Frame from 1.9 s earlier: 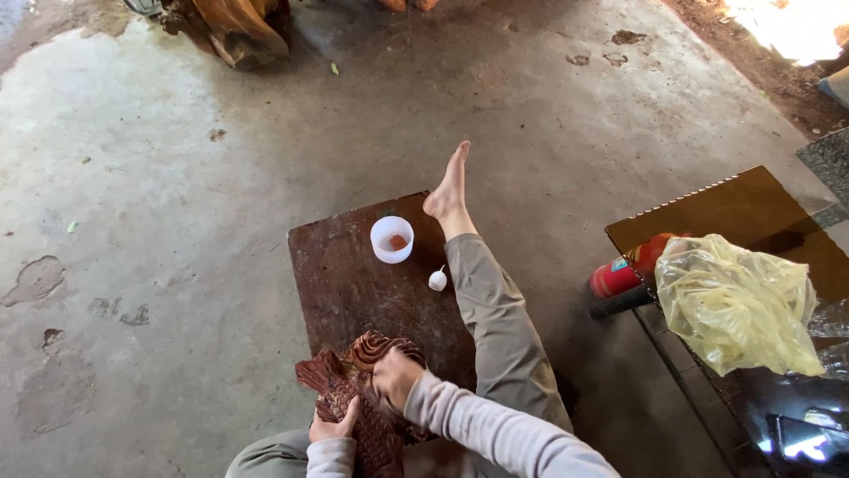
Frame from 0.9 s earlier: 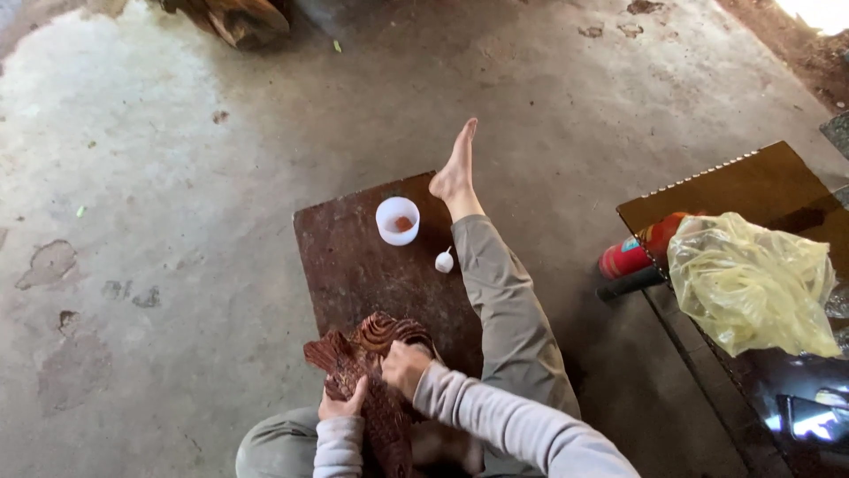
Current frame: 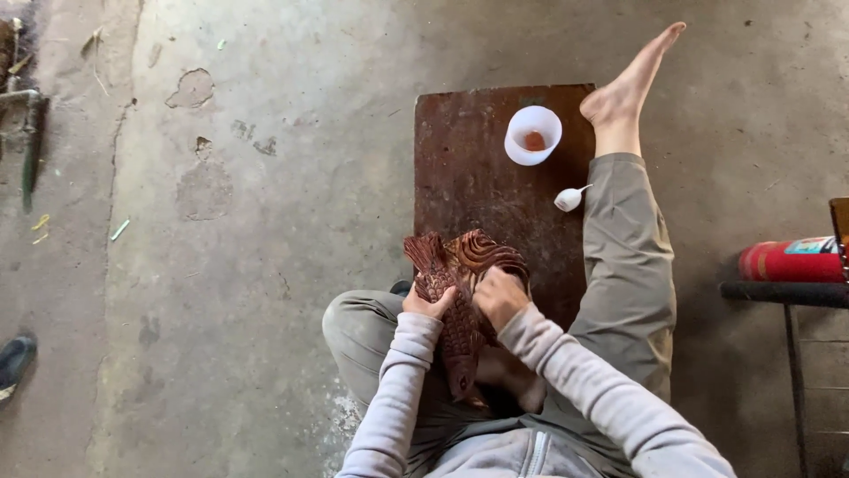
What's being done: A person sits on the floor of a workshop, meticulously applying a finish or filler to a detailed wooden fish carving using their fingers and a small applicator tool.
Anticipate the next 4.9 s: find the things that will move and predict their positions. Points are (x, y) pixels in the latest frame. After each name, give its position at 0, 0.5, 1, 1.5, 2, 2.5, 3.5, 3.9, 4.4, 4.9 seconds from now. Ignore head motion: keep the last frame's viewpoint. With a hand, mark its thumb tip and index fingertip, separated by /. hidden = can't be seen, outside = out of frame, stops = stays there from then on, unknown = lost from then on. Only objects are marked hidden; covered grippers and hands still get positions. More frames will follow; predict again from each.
small folded piece of sandpaper: hidden (504, 319) (504, 279) (497, 272) (504, 300) (512, 310) (469, 287) hidden hidden hidden
right hand: (477, 283)/(477, 291) (514, 312)/(495, 308) (491, 276)/(507, 289) (489, 274)/(504, 286) (493, 300)/(505, 300) (503, 309)/(514, 310) (466, 290)/(477, 297) (469, 290)/(468, 290) (469, 285)/(469, 283) (465, 275)/(466, 270)

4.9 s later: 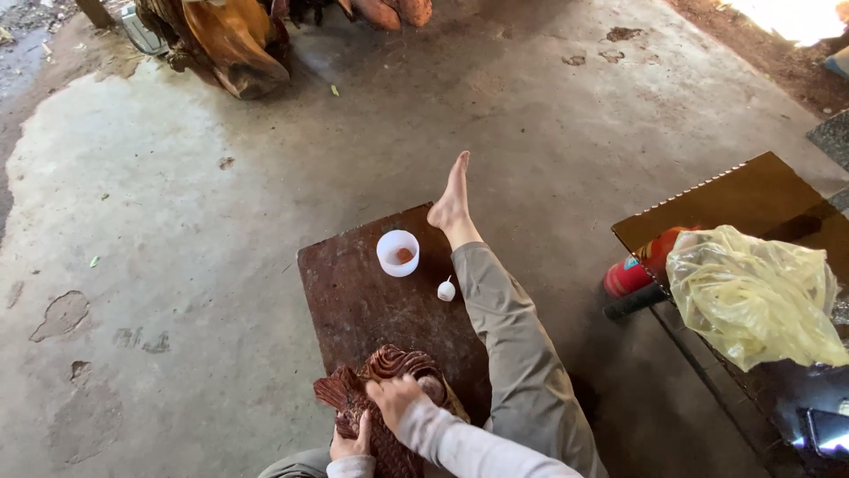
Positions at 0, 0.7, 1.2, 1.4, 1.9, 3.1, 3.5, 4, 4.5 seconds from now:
right hand: (379, 394)/(377, 388) (383, 402)/(382, 398) (397, 409)/(394, 404) (386, 439)/(347, 416) (458, 148)/(455, 152) (381, 390)/(383, 391) (465, 164)/(467, 166) (482, 159)/(469, 164) (384, 392)/(383, 387)

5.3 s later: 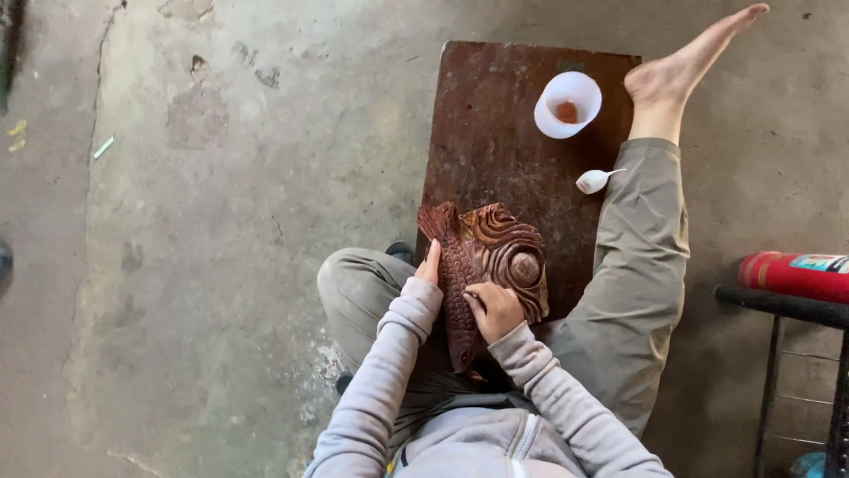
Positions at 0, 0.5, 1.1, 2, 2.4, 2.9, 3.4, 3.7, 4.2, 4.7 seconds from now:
carved wooden fish sculpture: (478, 267) (480, 269) (482, 269) (477, 269) (480, 266) (470, 271) (467, 264) (461, 262) stops
small folded piece of sandpaper: (472, 295) (483, 297) (494, 322) (509, 295) (510, 317) (500, 315) hidden hidden hidden hidden
left hand: (439, 281)/(437, 243) (447, 242)/(444, 254) (463, 249)/(448, 249) (461, 249)/(444, 252) (459, 249)/(443, 253) (453, 262)/(438, 247) (442, 246)/(438, 240) (437, 242)/(430, 240) stops
right hand: (462, 292)/(463, 286) (478, 294)/(480, 288) (483, 316)/(488, 316) (501, 294)/(504, 290) (502, 313)/(504, 307) (494, 313)/(498, 313) (495, 305)/(496, 301) (496, 313)/(497, 309) (491, 308)/(492, 302) (489, 303)/(488, 299)

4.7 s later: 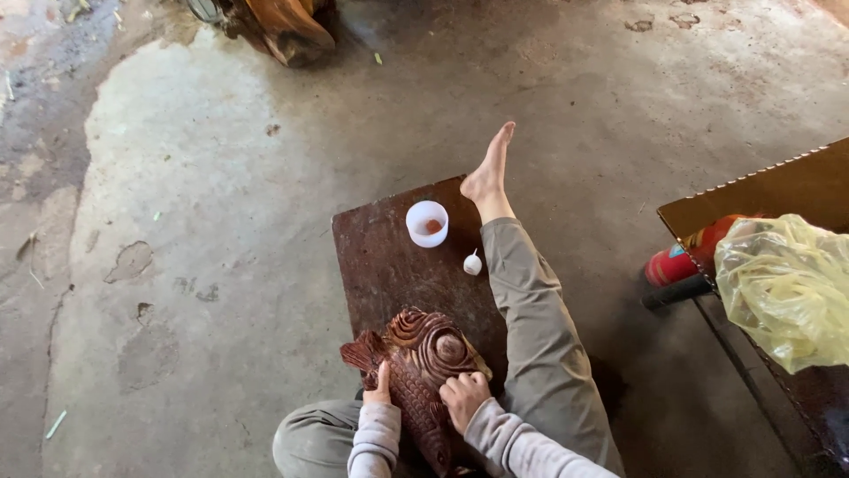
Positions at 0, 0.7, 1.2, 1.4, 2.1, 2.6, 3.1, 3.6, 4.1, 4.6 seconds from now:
carved wooden fish sculpture: (415, 373) (427, 381) (430, 384) (431, 383) (430, 385) (430, 385) (428, 384) (425, 384) (424, 393) (416, 419)
small folded piece of sandpaper: hidden (489, 388) (466, 371) (474, 365) (467, 369) (473, 383) (484, 378) (470, 360) (478, 348) (498, 400)
left hand: (385, 365)/(384, 376) (399, 372)/(390, 386) (404, 374)/(398, 388) (405, 372)/(399, 385) (405, 372)/(399, 385) (404, 373)/(399, 385) (403, 374)/(398, 384) (403, 373)/(396, 385) (400, 363)/(392, 375) (396, 372)/(381, 390)
right hand: (450, 401)/(446, 397) (478, 390)/(479, 386) (459, 371)/(458, 368) (460, 368)/(468, 361) (452, 362)/(468, 358) (458, 368)/(475, 368) (471, 365)/(483, 365) (464, 360)/(460, 353) (469, 346)/(477, 344) (483, 390)/(492, 387)

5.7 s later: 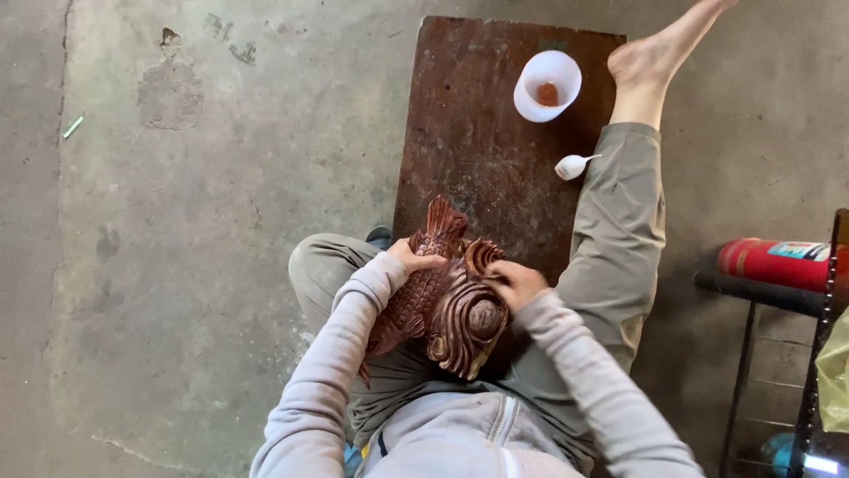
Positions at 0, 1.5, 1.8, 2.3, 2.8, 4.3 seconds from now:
carved wooden fish sculpture: (439, 296) (440, 295) (442, 288) (445, 290) (447, 287) (451, 259)
small folded piece of sandpaper: (491, 276) (477, 237) (482, 230) (494, 269) (531, 280) hidden
left hand: (451, 268)/(438, 250) (452, 265)/(441, 248) (451, 263)/(441, 245) (452, 261)/(442, 244) (453, 264)/(442, 248) (438, 239)/(436, 232)
right hand: (485, 283)/(485, 274) (469, 240)/(477, 242) (468, 238)/(477, 243) (486, 277)/(493, 272) (523, 287)/(529, 280) (509, 278)/(512, 276)

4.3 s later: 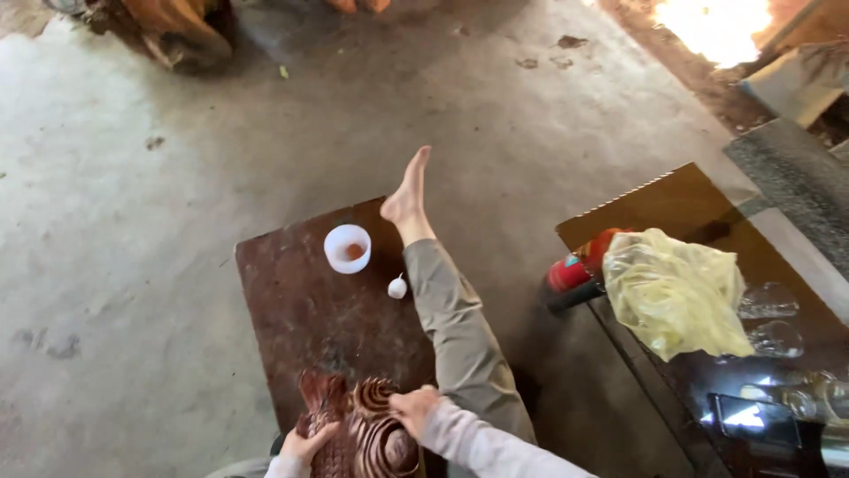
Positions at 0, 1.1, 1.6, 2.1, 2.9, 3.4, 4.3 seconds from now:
carved wooden fish sculpture: (356, 432) (358, 436) (356, 438) (359, 435) (363, 444) (362, 449) (370, 457)
left hand: (333, 422)/(330, 416) (337, 433)/(332, 433) (339, 433)/(336, 431) (336, 426)/(334, 426) (345, 421)/(339, 417) (344, 423)/(338, 419) (363, 429)/(348, 421)
right hand: (398, 411)/(400, 407) (443, 165)/(429, 172) (441, 166)/(433, 169) (442, 159)/(433, 164) (431, 150)/(429, 153) (425, 155)/(426, 153) (415, 426)/(420, 426)

